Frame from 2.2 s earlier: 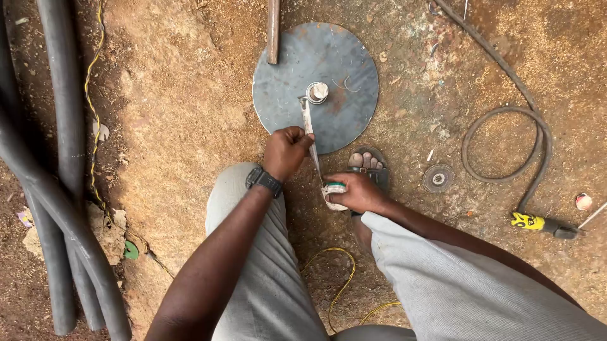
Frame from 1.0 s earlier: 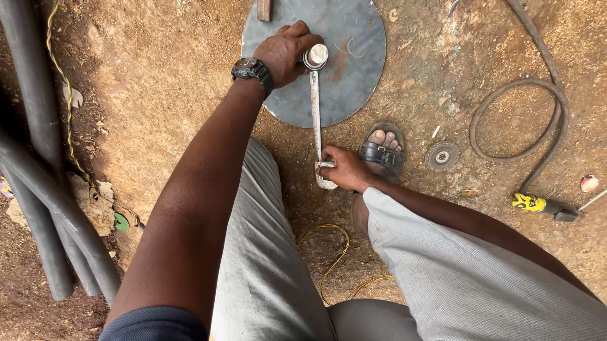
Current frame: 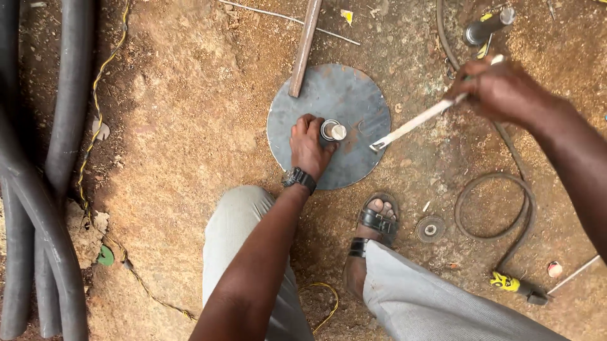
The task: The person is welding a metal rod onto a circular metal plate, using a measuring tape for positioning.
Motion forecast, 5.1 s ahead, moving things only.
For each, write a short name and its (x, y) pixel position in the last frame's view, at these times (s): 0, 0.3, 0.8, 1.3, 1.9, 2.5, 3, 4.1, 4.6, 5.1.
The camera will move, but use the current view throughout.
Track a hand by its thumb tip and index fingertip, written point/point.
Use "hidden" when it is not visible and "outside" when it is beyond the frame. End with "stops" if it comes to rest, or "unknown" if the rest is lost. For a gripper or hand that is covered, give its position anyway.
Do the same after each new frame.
white and green measuring tape: (467, 87) (387, 1) (361, 5) (351, 1) outside (409, 209) (396, 193) stops
welding electrode holder with yellow handle: (519, 287) (519, 287) (519, 287) (519, 287) (519, 287) (519, 287) (519, 287) (561, 273) (442, 224) (427, 211)
short metal rod with collar: (335, 131) (336, 129) (338, 128) (338, 126) (339, 123) (328, 119) (319, 103) (321, 119) stops
left hand: (335, 146)/(324, 119) (334, 145)/(323, 118) (335, 145)/(324, 117) (335, 143)/(324, 116) (336, 140)/(326, 112) (331, 135)/(318, 111) (323, 119)/(308, 99) (323, 113)/(280, 111) stops
right hand: (461, 105)/(450, 103) (381, 6)/(387, 0) (363, 21)/(351, 26) (358, 19)/(344, 23) outside (413, 212)/(418, 196) (480, 266)/(483, 270) (521, 300)/(534, 283) (410, 258)/(462, 209) (402, 251)/(447, 197)

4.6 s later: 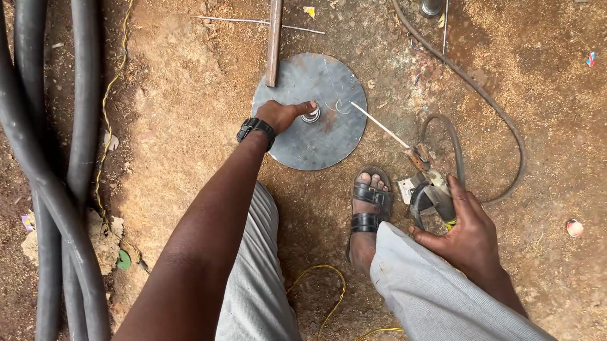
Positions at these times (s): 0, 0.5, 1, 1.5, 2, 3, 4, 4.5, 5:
welding electrode holder with yellow handle: (436, 192) (421, 184) (423, 183) (422, 183) (418, 190) (417, 185) stops
left hand: (314, 107)/(282, 114) (316, 108)/(284, 117) (318, 108)/(284, 110) (318, 113)/(271, 81) (319, 115)/(273, 82) (319, 111)/(285, 88) stops
right hand: (413, 234)/(455, 176) (406, 231)/(442, 170) (405, 229)/(447, 170) (403, 229)/(443, 165) (401, 235)/(441, 176) (400, 216)/(418, 177) (411, 208)/(420, 181) (415, 208)/(420, 179) (409, 209)/(417, 178)

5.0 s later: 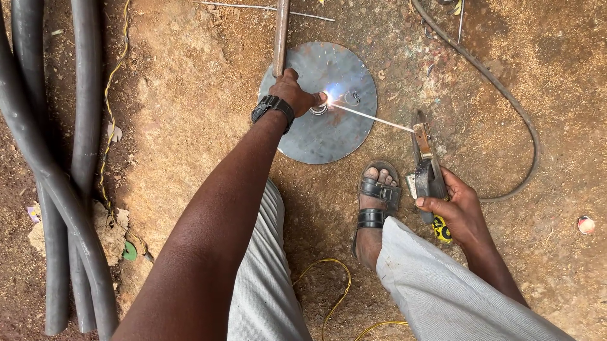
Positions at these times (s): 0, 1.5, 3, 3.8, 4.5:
welding electrode holder with yellow handle: (429, 176) (339, 202) (328, 197) stops
right hand: (420, 202)/(428, 170) (355, 228)/(350, 190) (340, 221)/(342, 183) stops

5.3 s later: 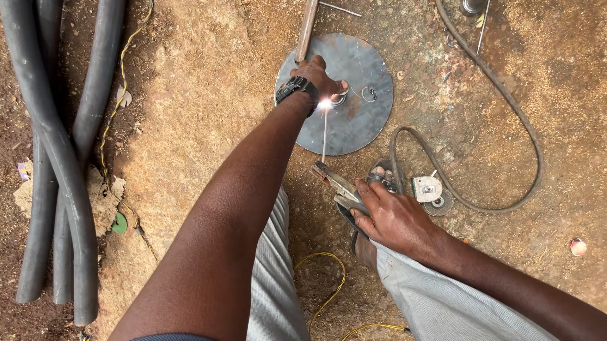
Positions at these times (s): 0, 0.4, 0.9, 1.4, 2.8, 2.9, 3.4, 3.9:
welding electrode holder with yellow handle: (345, 189) (345, 189) (345, 189) (418, 199) (472, 130) (474, 122) (459, 116) (462, 113)
left hand: (349, 90)/(320, 67) (348, 89)/(319, 69) (345, 88)/(323, 72) (338, 87)/(327, 76) (324, 103)/(319, 123) (322, 121)/(315, 140) (293, 123)/(284, 113) (326, 117)/(322, 88)
right hand: (355, 214)/(358, 178) (355, 214)/(357, 178) (355, 213)/(357, 178) (439, 233)/(435, 197) (477, 129)/(465, 120) (482, 122)/(473, 112) (464, 114)/(456, 108) (471, 111)/(460, 103)

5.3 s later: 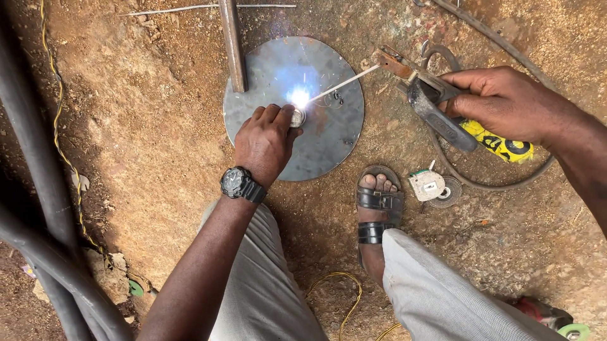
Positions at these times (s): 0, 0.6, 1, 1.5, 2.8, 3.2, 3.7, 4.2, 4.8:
welding electrode holder with yellow handle: (444, 104) (467, 144) (499, 184) (428, 215) (376, 223) (367, 230) (358, 230) (361, 227) (365, 222)
short metal rod with collar: (295, 117) (306, 123) (304, 124) (306, 125) (311, 129) (299, 136) stops
left hand: (301, 132)/(291, 109) (301, 134)/(298, 112) (300, 130)/(293, 109) (300, 127)/(292, 109) (302, 127)/(292, 115) (241, 165)/(202, 137) (198, 211)/(158, 216) (202, 213)/(164, 218) (204, 212)/(166, 217)
right hand: (448, 105)/(437, 90) (459, 137)/(448, 129) (492, 195)/(486, 170) (422, 229)/(434, 197) (386, 248)/(390, 210) (379, 251)/(377, 214) (381, 249)/(367, 219) (383, 249)/(370, 215) (387, 246)/(373, 209)

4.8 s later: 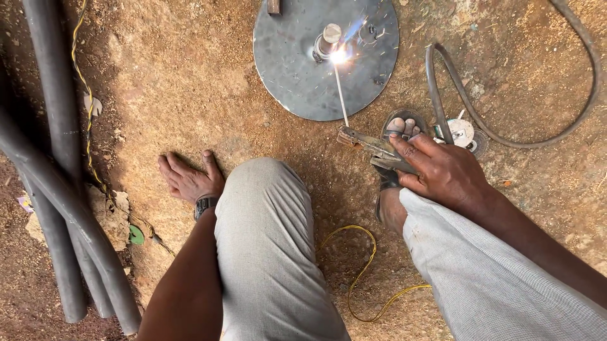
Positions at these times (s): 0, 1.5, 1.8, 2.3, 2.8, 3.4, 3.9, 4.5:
welding electrode holder with yellow handle: (382, 154) (379, 154) (379, 153) (382, 151) (533, 87) outside outside outside
left hand: (207, 150)/(166, 152) (210, 151)/(170, 152) (211, 151)/(171, 152) (212, 150)/(173, 151) (221, 154)/(184, 155) (234, 161)/(200, 160) (237, 164)/(202, 161) (238, 163)/(205, 160)
right hand: (401, 181)/(393, 139) (393, 184)/(387, 138) (392, 181)/(387, 133) (397, 181)/(392, 133) (536, 130)/(546, 70) outside outside outside

